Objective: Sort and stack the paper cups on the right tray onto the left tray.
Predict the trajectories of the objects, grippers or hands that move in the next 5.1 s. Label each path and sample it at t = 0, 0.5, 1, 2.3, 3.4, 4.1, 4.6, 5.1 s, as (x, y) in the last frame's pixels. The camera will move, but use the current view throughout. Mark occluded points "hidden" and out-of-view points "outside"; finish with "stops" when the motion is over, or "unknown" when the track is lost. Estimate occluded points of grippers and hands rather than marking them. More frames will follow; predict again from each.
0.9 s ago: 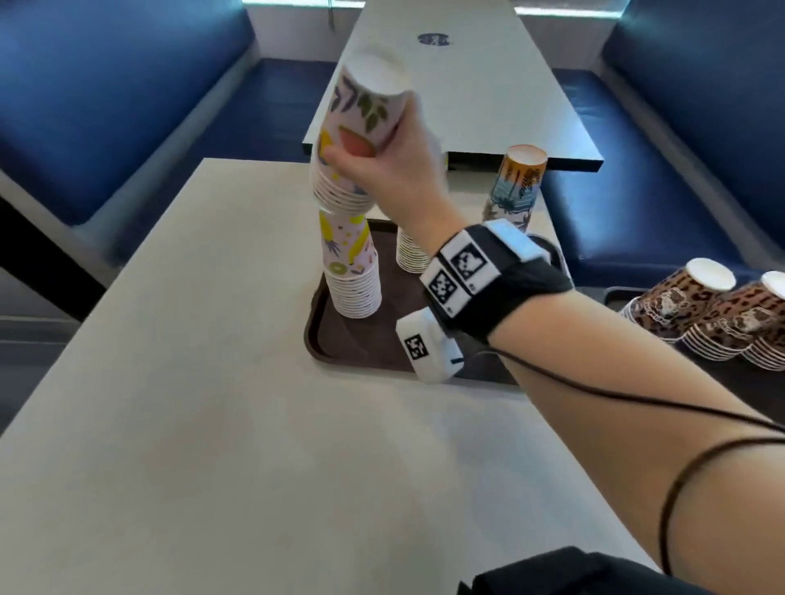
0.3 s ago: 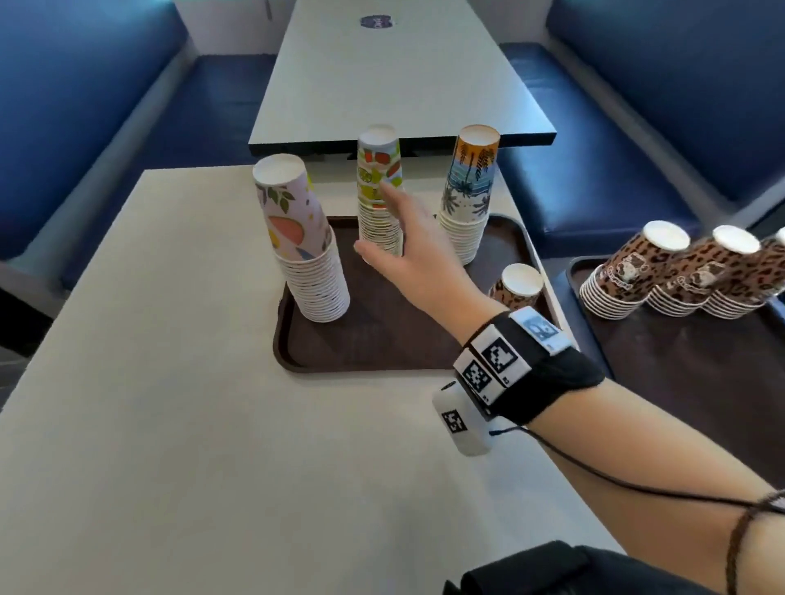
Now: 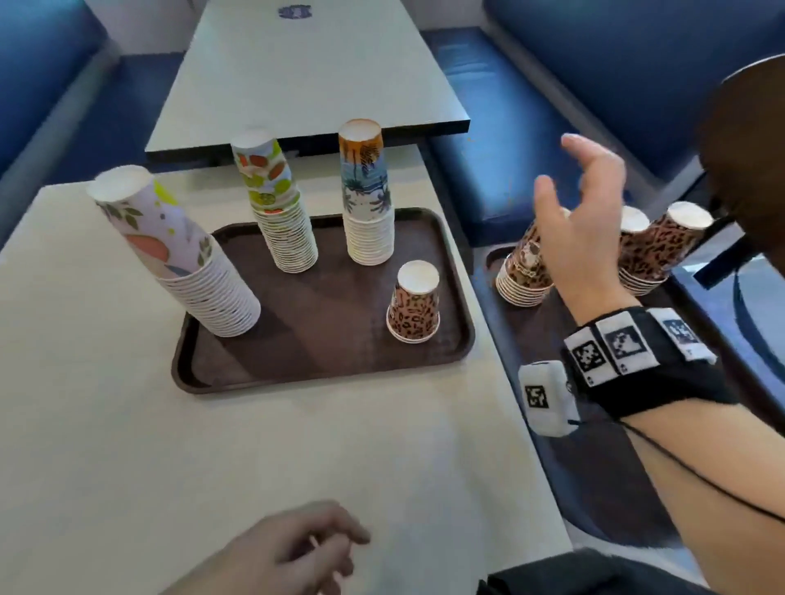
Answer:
short leopard-print cup stack: (415, 302) (415, 302) (415, 302) (415, 302) (415, 302) (415, 302) (415, 302) (412, 277)
leopard-print cup stack: (527, 267) (545, 257) (550, 265) hidden (419, 272) (419, 272) (419, 272) (416, 247)
leopard-print cup stack: (627, 239) (586, 258) (591, 266) (417, 320) (417, 320) (417, 320) (417, 320) (414, 284)

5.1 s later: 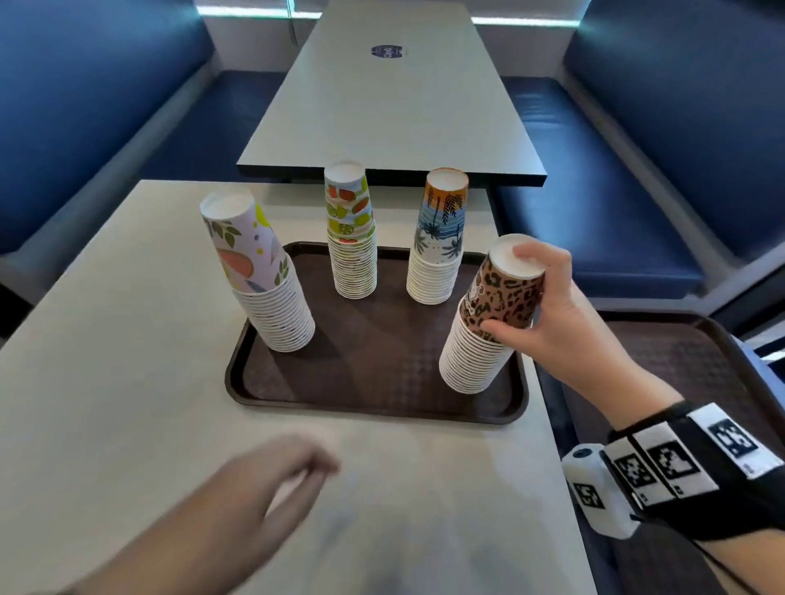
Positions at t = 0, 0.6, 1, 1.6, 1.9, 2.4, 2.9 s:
pink fruit-print cup stack: (249, 252) (249, 252) (249, 252) (249, 245) (258, 239) (325, 194) (339, 185)
pink and yellow fruit-print cup stack: (283, 326) (283, 326) (283, 326) (302, 326) (300, 325) (335, 275) (344, 269)
green and orange patterned cup stack: (351, 231) (351, 231) (351, 231) (351, 231) (346, 252) (382, 225) (384, 215)
palm beach-print cup stack: (438, 237) (446, 233) (443, 232) (442, 192) (442, 192) (442, 192) (431, 231)
short leopard-print cup stack: (466, 352) (475, 301) (471, 287) hidden hidden hidden (454, 279)
leopard-print cup stack: (487, 306) (483, 279) (479, 264) hidden hidden hidden (466, 257)
leopard-print cup stack: (473, 338) (478, 291) (475, 276) hidden hidden hidden (460, 268)
leopard-print cup stack: hidden (503, 223) (497, 205) (503, 181) stops

